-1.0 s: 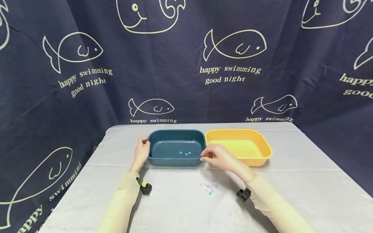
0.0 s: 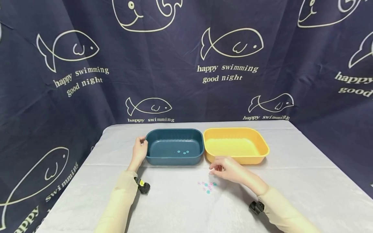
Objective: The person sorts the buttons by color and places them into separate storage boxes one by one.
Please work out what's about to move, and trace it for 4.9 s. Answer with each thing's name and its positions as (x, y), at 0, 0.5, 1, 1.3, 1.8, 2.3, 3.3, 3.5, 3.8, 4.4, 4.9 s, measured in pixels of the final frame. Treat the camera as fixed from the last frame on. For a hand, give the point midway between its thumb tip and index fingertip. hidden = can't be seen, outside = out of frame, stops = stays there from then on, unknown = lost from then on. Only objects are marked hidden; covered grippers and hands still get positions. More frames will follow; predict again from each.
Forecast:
small blue button: (214, 184) (214, 184) (214, 184) (214, 184) (214, 184) (213, 180) (204, 163) (202, 161) (198, 159) (190, 152) (185, 151)
right hand: (214, 172) (217, 179) (218, 185) (218, 186) (218, 186) (218, 181) (207, 164) (206, 162) (202, 160) (194, 155) (189, 152)

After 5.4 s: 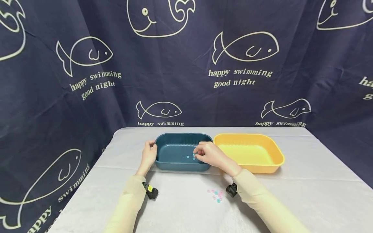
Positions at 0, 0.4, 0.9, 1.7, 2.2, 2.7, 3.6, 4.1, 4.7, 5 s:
right hand: (197, 156) (196, 156) (194, 156) (194, 155) (196, 156) (202, 159) (212, 166) (215, 172) (216, 179) (218, 183)

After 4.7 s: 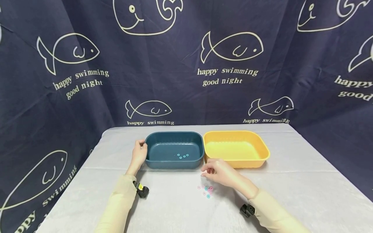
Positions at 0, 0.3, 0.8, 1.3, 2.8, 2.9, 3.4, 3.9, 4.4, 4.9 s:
small blue button: (206, 188) (206, 188) (206, 188) (206, 188) (205, 189) (205, 189) (206, 188) (206, 182) (206, 174) (204, 168)
right hand: (205, 175) (207, 179) (209, 183) (209, 187) (208, 192) (208, 192) (210, 191) (211, 184) (210, 176) (208, 169)

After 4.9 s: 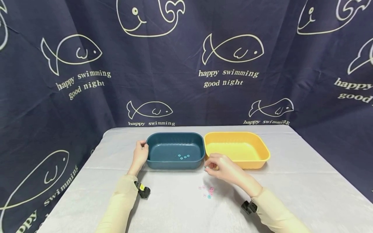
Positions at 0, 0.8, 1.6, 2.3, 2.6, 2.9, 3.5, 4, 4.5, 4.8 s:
small blue button: (205, 168) (201, 159) (198, 154) (195, 151) (194, 150) (193, 150) (192, 149) (191, 154) stops
right hand: (209, 170) (205, 160) (202, 155) (198, 152) stops

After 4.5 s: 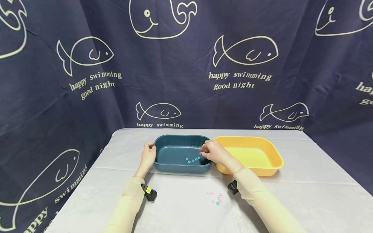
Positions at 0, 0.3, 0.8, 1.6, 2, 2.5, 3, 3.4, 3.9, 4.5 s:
right hand: (204, 153) (205, 154) (210, 158) (212, 173) (210, 182) (211, 187) (214, 192) (216, 197) (220, 202) (222, 206)

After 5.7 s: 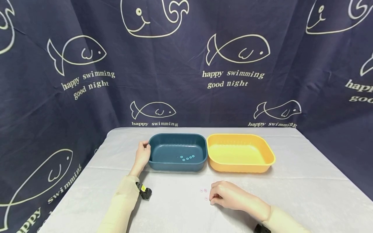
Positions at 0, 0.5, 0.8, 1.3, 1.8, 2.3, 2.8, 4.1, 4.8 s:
small blue button: (211, 203) (211, 201) (210, 190) (208, 176) (204, 166) (199, 159) (197, 155) (193, 153) (194, 159)
right hand: (215, 205) (214, 198) (215, 187) (212, 176) (207, 166) (204, 159) (201, 154) (197, 152) (197, 153)

